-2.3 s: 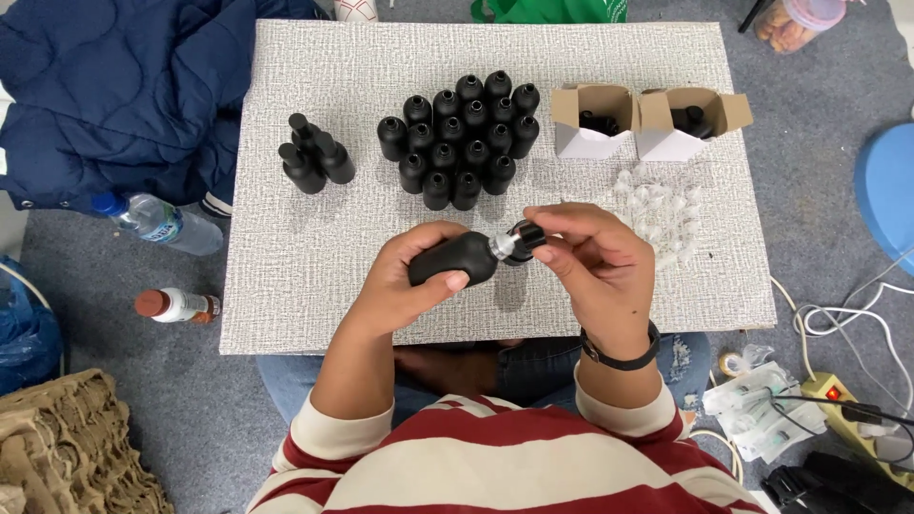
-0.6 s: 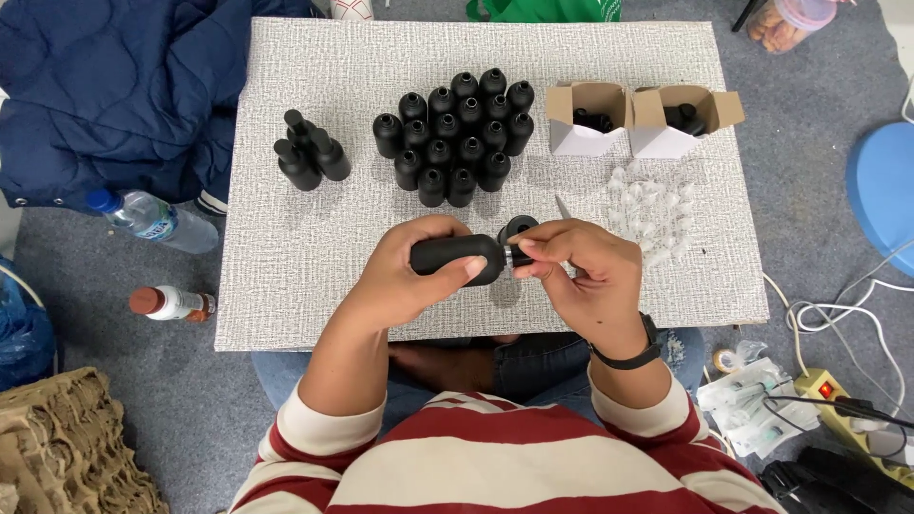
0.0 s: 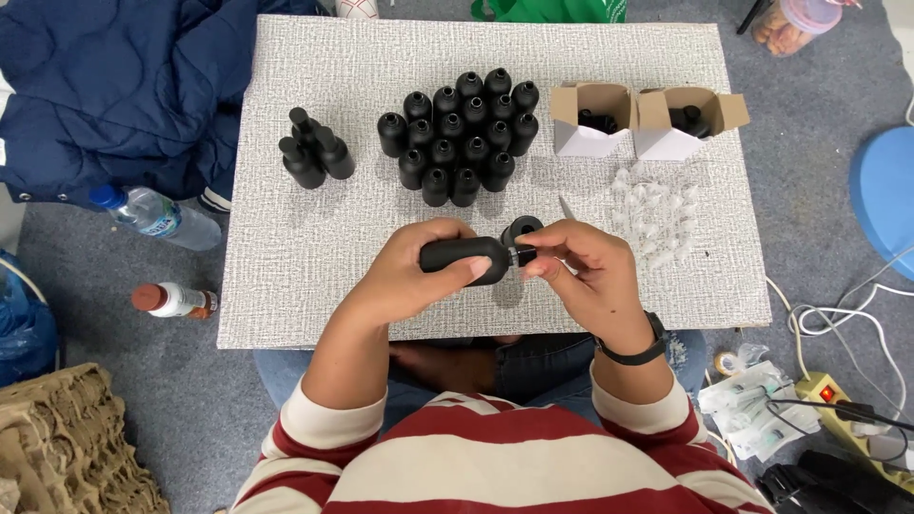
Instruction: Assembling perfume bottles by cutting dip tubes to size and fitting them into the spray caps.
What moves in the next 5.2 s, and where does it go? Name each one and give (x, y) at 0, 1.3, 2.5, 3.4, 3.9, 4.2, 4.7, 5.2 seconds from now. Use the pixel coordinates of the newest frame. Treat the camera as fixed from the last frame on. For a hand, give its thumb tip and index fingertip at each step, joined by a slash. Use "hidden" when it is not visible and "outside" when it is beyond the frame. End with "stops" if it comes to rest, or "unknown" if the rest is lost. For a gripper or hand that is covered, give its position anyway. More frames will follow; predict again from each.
matte black perfume bottle: (466, 261) (471, 265) (451, 259) (453, 238) (462, 243) (469, 249) (468, 271) (484, 282)
small black spray collar: (526, 256) (533, 264) (502, 242) (511, 227) (529, 237) hidden hidden hidden
black cylindrical pressing tool: (523, 234) (523, 234) (544, 230) (578, 220) (587, 234) (582, 246) (575, 278) (602, 287)
left hand: (477, 263)/(478, 259) (483, 265)/(484, 265) (455, 273)/(468, 247) (460, 248)/(462, 225) (472, 252)/(473, 231) (477, 263)/(472, 240) (483, 292)/(466, 255) (496, 320)/(472, 266)
right hand: (528, 260)/(523, 242) (537, 261)/(529, 260) (532, 244)/(553, 202) (614, 189)/(577, 186) (590, 203)/(583, 191) (568, 259)/(574, 206) (552, 310)/(556, 240) (575, 329)/(582, 245)

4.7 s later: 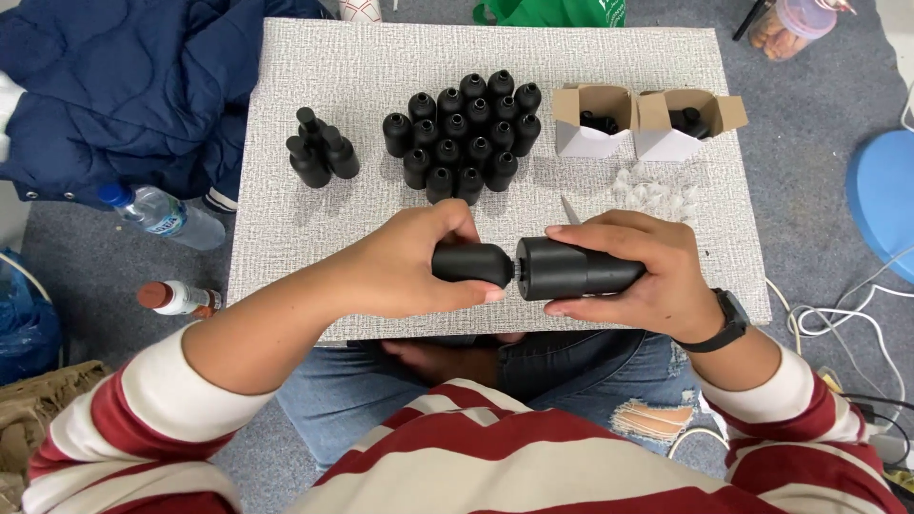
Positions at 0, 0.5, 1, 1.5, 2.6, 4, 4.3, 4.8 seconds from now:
matte black perfume bottle: (471, 266) (488, 274) (497, 277) (498, 271) (468, 266) (498, 279) stops
black cylindrical pressing tool: (578, 268) (606, 277) (613, 281) (613, 274) (569, 257) (605, 276) stops
left hand: (486, 285)/(469, 249) (499, 312)/(476, 259) (510, 317)/(490, 257) (511, 312)/(486, 254) (476, 294)/(474, 258) (500, 324)/(489, 258) (500, 320)/(487, 257) (501, 306)/(508, 254)
right hand: (553, 305)/(559, 235) (576, 324)/(584, 240) (584, 326)/(595, 242) (583, 325)/(593, 237) (570, 299)/(552, 216) (568, 296)/(598, 233) (568, 300)/(597, 232) (572, 322)/(585, 245)

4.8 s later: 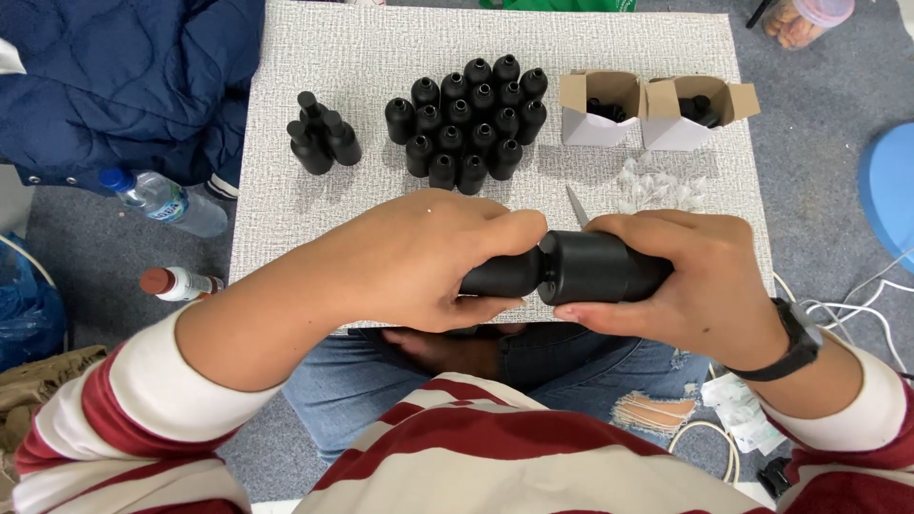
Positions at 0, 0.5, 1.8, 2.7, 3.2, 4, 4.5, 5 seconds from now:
matte black perfume bottle: (500, 273) (476, 245) (479, 254) (477, 265) (480, 266) (461, 266) (475, 255) (492, 285)
black cylindrical pressing tool: (603, 268) (569, 242) (559, 250) (562, 267) (562, 266) (542, 267) (580, 226) (571, 279)
left hand: (502, 299)/(509, 247) (477, 270)/(479, 244) (495, 278)/(484, 249) (495, 293)/(481, 252) (495, 295)/(482, 252) (469, 273)/(467, 252) (494, 225)/(504, 249) (508, 317)/(495, 288)
right hand: (574, 317)/(588, 239) (562, 291)/(551, 198) (530, 268)/(544, 217) (528, 286)/(545, 230) (526, 289)/(542, 232) (528, 300)/(527, 239) (570, 253)/(576, 187) (540, 305)/(549, 249)

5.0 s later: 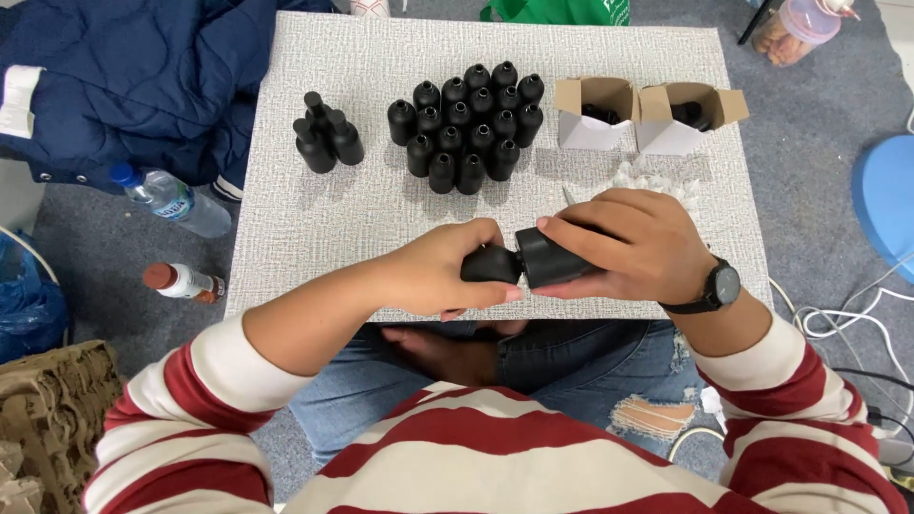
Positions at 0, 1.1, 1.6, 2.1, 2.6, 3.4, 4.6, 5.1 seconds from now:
matte black perfume bottle: (490, 266) (459, 193) (445, 226) (436, 193) (484, 236) (515, 260) (513, 258) (474, 236)
black cylindrical pressing tool: (564, 253) (514, 244) (517, 259) (510, 246) (596, 229) (594, 205) (552, 211) (588, 212)
left hand: (505, 294)/(493, 270) (449, 152)/(450, 152) (405, 159)/(425, 196) (377, 144)/(423, 141) (502, 256)/(490, 221) (531, 283)/(515, 259) (534, 260)/(517, 265) (496, 251)/(479, 222)
right hand: (535, 281)/(543, 224) (490, 265)/(515, 216) (473, 282)/(509, 223) (498, 287)/(517, 214) (626, 207)/(629, 194) (660, 173)/(629, 154) (565, 177)/(560, 188) (572, 195)/(612, 183)

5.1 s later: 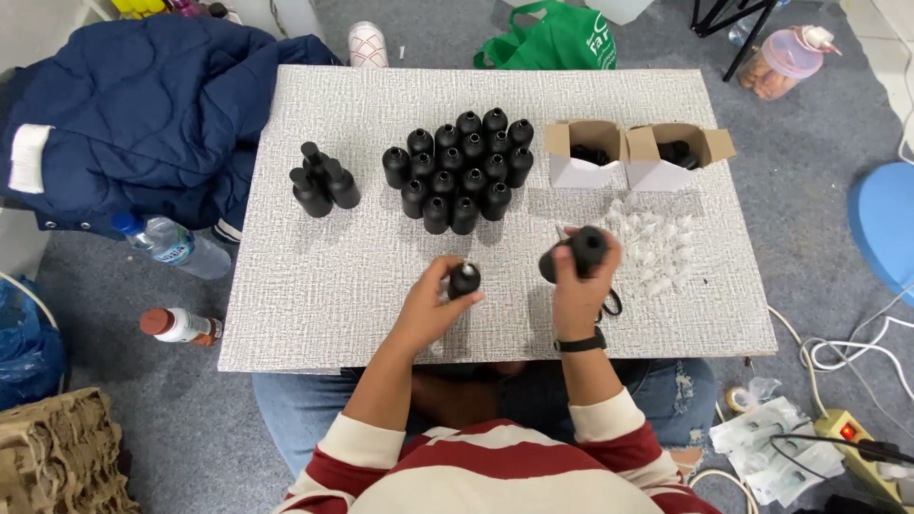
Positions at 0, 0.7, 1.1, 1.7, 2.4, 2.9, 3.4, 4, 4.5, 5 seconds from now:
matte black perfume bottle: (463, 281) (458, 289) (434, 286) stops
small black spray collar: (467, 268) (446, 267) (431, 255) stops
black cylindrical pressing tool: (573, 256) (532, 256) stops
left hand: (485, 295)/(468, 267) (480, 297)/(457, 275) (422, 270)/(441, 271) (427, 268)/(434, 265) stops
right hand: (556, 240)/(594, 227) (570, 248)/(596, 225) (602, 188)/(600, 175) (580, 139)/(576, 143) (585, 135)/(588, 147) (580, 136)/(580, 144) (585, 137)/(574, 135) (583, 132)/(583, 139) stops

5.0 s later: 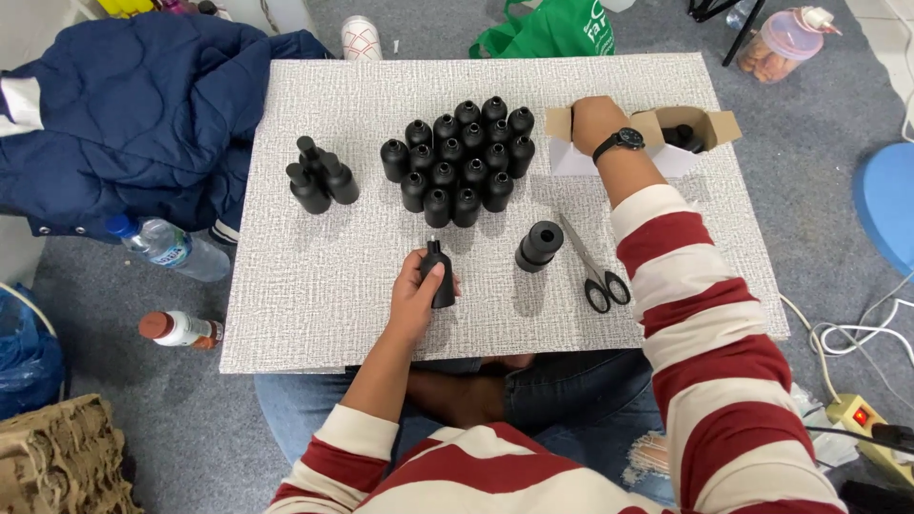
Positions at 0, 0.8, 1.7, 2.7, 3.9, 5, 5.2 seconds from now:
left hand: (437, 264)/(441, 258) (440, 270)/(440, 253) (441, 270)/(441, 253) (440, 268)/(440, 250) (438, 251)/(465, 255) stops
right hand: (583, 120)/(585, 127) (589, 117)/(591, 125) (609, 123)/(589, 124) (580, 132)/(568, 125) (580, 147)/(577, 142) (590, 143)/(576, 137) (591, 140)/(577, 135)

